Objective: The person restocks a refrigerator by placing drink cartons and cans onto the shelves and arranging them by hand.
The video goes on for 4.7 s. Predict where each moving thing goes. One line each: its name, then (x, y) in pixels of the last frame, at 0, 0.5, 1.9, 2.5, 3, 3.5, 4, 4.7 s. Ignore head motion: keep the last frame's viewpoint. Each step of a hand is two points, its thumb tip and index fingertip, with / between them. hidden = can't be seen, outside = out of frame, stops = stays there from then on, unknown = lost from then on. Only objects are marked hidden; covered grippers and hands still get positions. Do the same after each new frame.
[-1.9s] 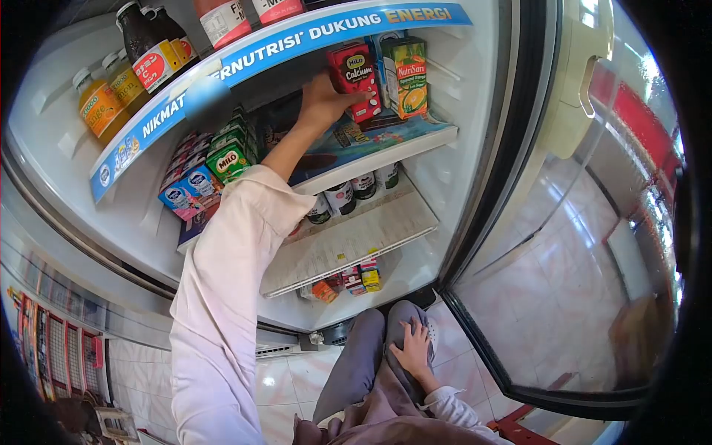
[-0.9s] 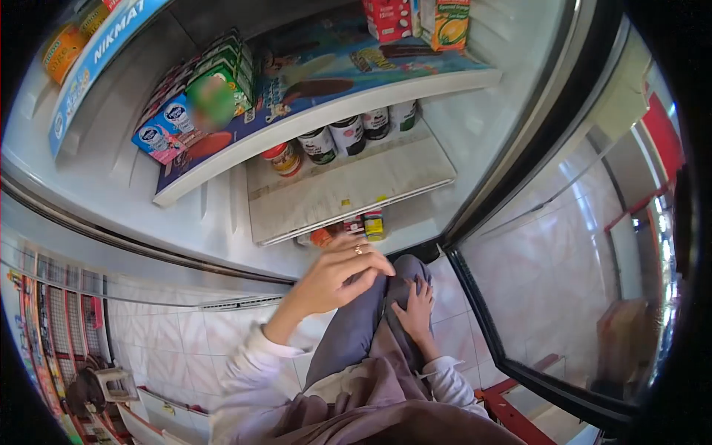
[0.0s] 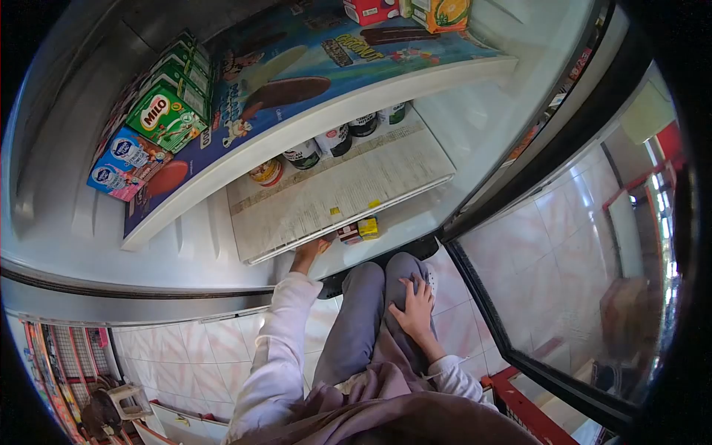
red HiLo Calcium carton: (325, 238) (307, 307) outside outside outside outside stops
left hand: (330, 234)/(322, 220) (311, 318)/(294, 302) (392, 2)/outside (403, 5)/outside (404, 6)/outside (350, 309)/(351, 306) (369, 337)/(366, 333) (370, 336)/(365, 333)
right hand: (392, 308)/(404, 280) (391, 308)/(404, 282) (398, 310)/(411, 285) (395, 309)/(408, 284) (393, 309)/(405, 283) (399, 308)/(412, 283) (376, 247)/(374, 223) (371, 244)/(372, 222)

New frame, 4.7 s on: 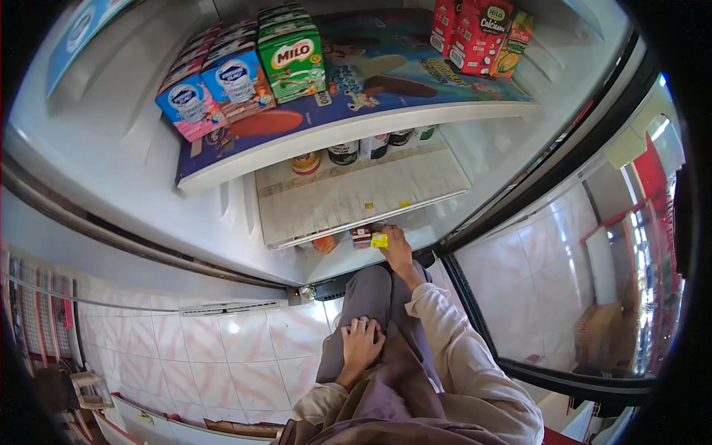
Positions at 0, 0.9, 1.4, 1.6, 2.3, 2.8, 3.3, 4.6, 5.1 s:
yellow HiLo Calcium carton: (379, 239) (522, 151) (447, 28) stops
blue and brown Frisian Flag carton: (360, 238) (360, 238) (360, 238) (360, 238) (360, 238) (360, 238) (361, 246) (427, 23) (386, 19)
left hand: (380, 333)/(375, 330) (379, 334)/(375, 332) (379, 335)/(375, 331) (379, 334)/(375, 332) (379, 334)/(375, 332) (382, 333)/(375, 327) (383, 334)/(376, 326) (433, 54)/(394, 18) (398, 8)/outside
right hand: (380, 248)/(384, 227) (556, 183)/(575, 132) (469, 15)/outside (461, 8)/outside (472, 15)/outside (368, 252)/(367, 234) (359, 252)/(364, 235) (448, 325)/(454, 310) (438, 315)/(438, 303)

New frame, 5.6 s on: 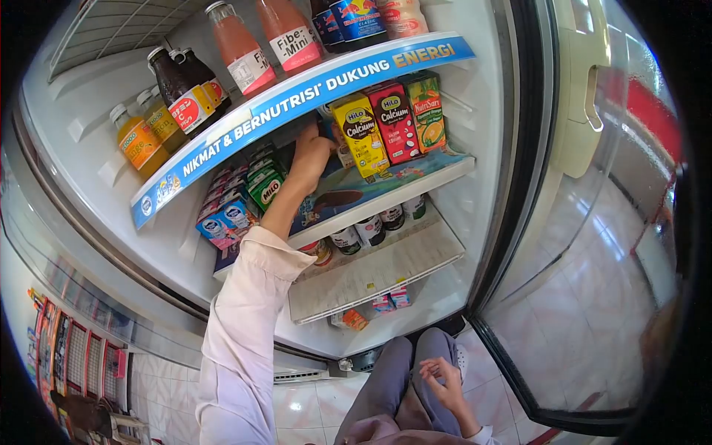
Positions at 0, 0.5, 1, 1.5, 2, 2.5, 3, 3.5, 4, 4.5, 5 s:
orange NutriSari carton: (354, 319) (354, 319) (354, 319) (354, 319) (354, 319) (354, 319) (357, 321) (361, 352) (384, 360) (441, 138) (436, 119)
left hand: (332, 141)/(330, 128) (351, 162)/(331, 130) (320, 196)/(305, 176) (320, 185)/(293, 185) (309, 210)/(308, 196) (355, 345)/(350, 334) (360, 326)/(352, 315) (362, 364)/(353, 348) (381, 383)/(360, 352) (400, 409)/(398, 393) (400, 405)/(399, 393)
right hand: (426, 374)/(423, 365) (421, 377)/(418, 368) (424, 380)/(418, 371) (414, 384)/(409, 376) (421, 384)/(415, 377) (428, 372)/(424, 367) (427, 370)/(424, 366) (398, 381)/(408, 359) (382, 375)/(399, 351) (421, 170)/(466, 126) (422, 143)/(453, 107)

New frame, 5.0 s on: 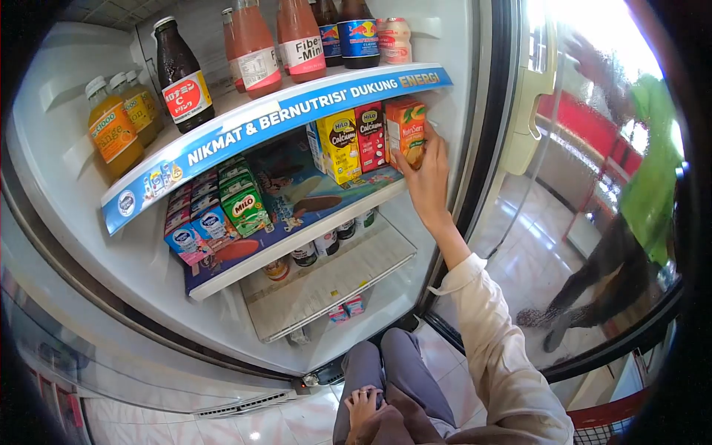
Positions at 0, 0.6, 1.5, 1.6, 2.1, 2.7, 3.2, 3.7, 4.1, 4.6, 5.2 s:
orange NutriSari carton: (406, 132) (405, 131) (394, 127) (393, 127) (396, 122) (392, 129) stops
blue and pink Frisian Flag carton: (355, 306) (355, 306) (355, 306) (355, 306) (355, 306) (355, 306) (355, 306) (355, 306) (355, 306) (360, 308) (394, 301)
left hand: (385, 403)/(380, 392) (385, 400)/(380, 393) (383, 401)/(379, 393) (385, 401)/(381, 392) (380, 400)/(377, 392) (345, 363)/(342, 355) (315, 334)/(296, 325) (313, 340)/(297, 328) (315, 347)/(297, 335) (382, 387)/(356, 370) (383, 385)/(358, 367)
right hand: (397, 152)/(426, 122) (401, 160)/(418, 135) (394, 152)/(392, 137) (393, 150)/(393, 151) (392, 154)/(395, 148) (390, 361)/(397, 335) (387, 353)/(394, 329) (388, 353)/(396, 329) (389, 354)/(395, 329) (356, 312)/(357, 300) (404, 298)/(398, 277)

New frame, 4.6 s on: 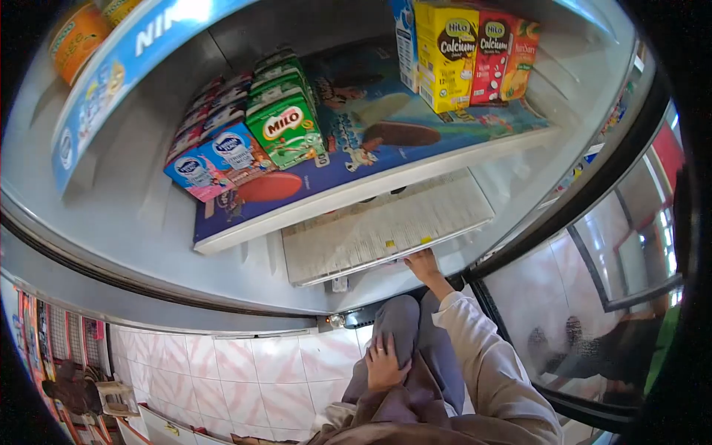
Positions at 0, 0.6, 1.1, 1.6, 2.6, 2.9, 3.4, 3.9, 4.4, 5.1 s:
blue and pink Frisian Flag carton: (409, 258) (466, 290) (387, 85) (344, 64) (317, 56) stops
blue and pink Frisian Flag carton: (385, 261) (385, 261) (385, 261) (385, 261) (385, 261) (385, 261) (390, 270) (471, 299) (348, 86) (336, 79)
right hand: (404, 261)/(408, 247) (477, 288)/(480, 261) (478, 83)/outside (367, 29)/(345, 4) (408, 281)/(402, 278) (396, 277)/(398, 263) (390, 274)/(391, 261) (481, 295)/(486, 245) (342, 50)/(349, 19) (353, 96)/(358, 36)

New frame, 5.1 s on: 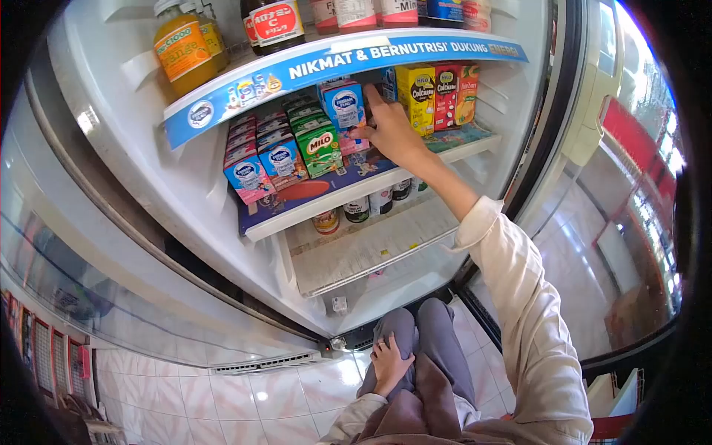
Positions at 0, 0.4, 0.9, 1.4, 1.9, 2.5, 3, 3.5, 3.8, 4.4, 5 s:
blue and pink Frisian Flag carton: (347, 118) (343, 114) (345, 114) (339, 102) stops
blue and pink Frisian Flag carton: (378, 273) (378, 273) (378, 273) hidden hidden (451, 276) (390, 123) (354, 127) stops
small white drink carton: (339, 304) (339, 304) (339, 304) (339, 304) (339, 304) (339, 304) (339, 304) (339, 304) (339, 304) (339, 304) (357, 319)
left hand: (412, 355)/(390, 333) (411, 355)/(390, 334) (411, 354)/(390, 332) (412, 354)/(391, 330) (416, 333)/(393, 311) (416, 330)/(402, 320) (411, 330)/(390, 315) (413, 330)/(391, 314) (412, 329)/(392, 317) (347, 311)/(328, 291) (365, 327)/(347, 315)
right hand: (358, 129)/(361, 89) (349, 127)/(356, 84) (360, 120)/(367, 87) (388, 292)/(387, 280) (381, 279)/(379, 269) (458, 277)/(456, 256) (415, 107)/(411, 81) (354, 104)/(343, 80) (408, 205)/(411, 179) (431, 350)/(433, 338) (431, 351)/(432, 340)

